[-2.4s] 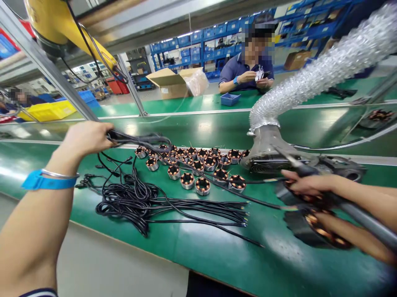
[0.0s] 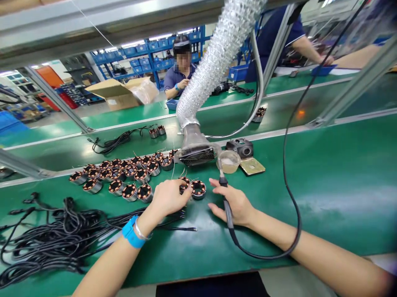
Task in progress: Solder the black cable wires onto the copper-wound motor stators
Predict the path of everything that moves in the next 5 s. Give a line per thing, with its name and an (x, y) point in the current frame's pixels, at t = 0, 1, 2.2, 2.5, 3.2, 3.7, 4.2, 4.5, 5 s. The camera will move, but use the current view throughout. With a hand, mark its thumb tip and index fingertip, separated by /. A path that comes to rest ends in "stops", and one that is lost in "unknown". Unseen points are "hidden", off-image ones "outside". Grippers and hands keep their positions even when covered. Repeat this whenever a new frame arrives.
soldering iron: (227, 206) (222, 215) (225, 212) (228, 211) (228, 211) (222, 202) (216, 203) (216, 209) (209, 209)
copper-wound stator: (198, 189) (211, 214) (217, 214) (219, 213) (218, 213) (213, 200) (208, 200) (210, 206) (212, 206)
black cable: (124, 231) (124, 231) (124, 231) (132, 231) (66, 190) (134, 216) (141, 208) (134, 213) (128, 218)
left hand: (189, 188)/(184, 187) (201, 201)/(196, 212) (207, 222)/(210, 231) (163, 231)/(164, 228) (75, 192)/(81, 191) (192, 197)/(197, 205) (198, 195)/(195, 206) (193, 191)/(192, 201) (196, 201)/(195, 208)
right hand: (213, 204)/(212, 192) (212, 223)/(208, 204) (211, 222)/(210, 204) (213, 218)/(215, 199) (212, 220)/(214, 198) (206, 198)/(207, 190) (203, 199)/(204, 190) (201, 201)/(202, 199) (200, 199)/(194, 200)

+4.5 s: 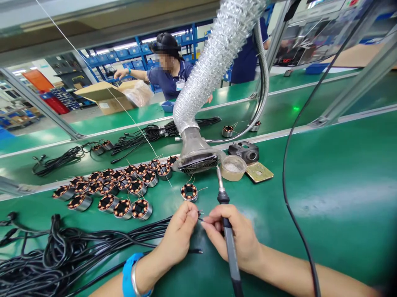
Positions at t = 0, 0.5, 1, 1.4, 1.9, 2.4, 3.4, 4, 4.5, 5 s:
soldering iron: (228, 233) (220, 236) (229, 231) (264, 231) (285, 225) (281, 224) (277, 226) (277, 251) (275, 249) (279, 258)
black cable: (121, 266) (112, 273) (109, 268) (120, 260) (134, 252) (142, 246) (145, 244) (147, 243) stops
left hand: (197, 209)/(196, 219) (201, 221)/(201, 228) (203, 217)/(200, 227) (200, 211)/(199, 219) (202, 207)/(202, 218) stops
right hand: (209, 222)/(210, 221) (208, 221)/(200, 223) (211, 217)/(207, 218) (241, 214)/(235, 198) (255, 213)/(246, 208) (249, 213)/(243, 209) (247, 216)/(240, 212) (245, 237)/(235, 227) (245, 234)/(235, 225) (248, 239)/(239, 231)

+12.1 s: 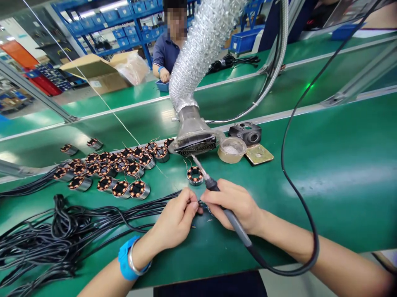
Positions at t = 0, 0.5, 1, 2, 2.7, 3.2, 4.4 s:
soldering iron: (226, 211) (224, 217) (225, 220) (221, 209) (276, 211) (269, 214) (274, 234)
left hand: (198, 203)/(199, 209) (198, 204)/(200, 204) (203, 204)/(198, 213) (199, 198)/(191, 207) (200, 200)/(195, 209) stops
right hand: (210, 200)/(202, 203) (211, 205)/(198, 206) (213, 208)/(198, 207) (209, 200)/(198, 198) (248, 205)/(241, 198) (240, 208)/(235, 203) (249, 225)/(238, 211)

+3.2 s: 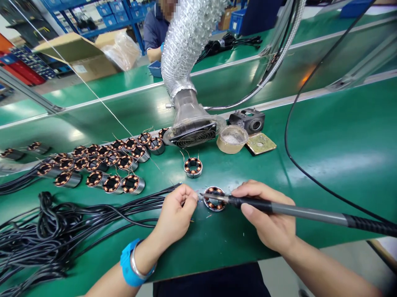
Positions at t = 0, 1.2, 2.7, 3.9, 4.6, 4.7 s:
soldering iron: (276, 208) (285, 231) (228, 221) (262, 224) (283, 221) (282, 222)
left hand: (198, 194)/(193, 204) (196, 194)/(193, 204) (199, 199)/(194, 213) (198, 194)/(195, 207) stops
right hand: (243, 202)/(237, 196) (253, 220)/(243, 207) (211, 208)/(201, 208) (235, 206)/(232, 193) (251, 212)/(242, 206) (250, 215)/(240, 208)

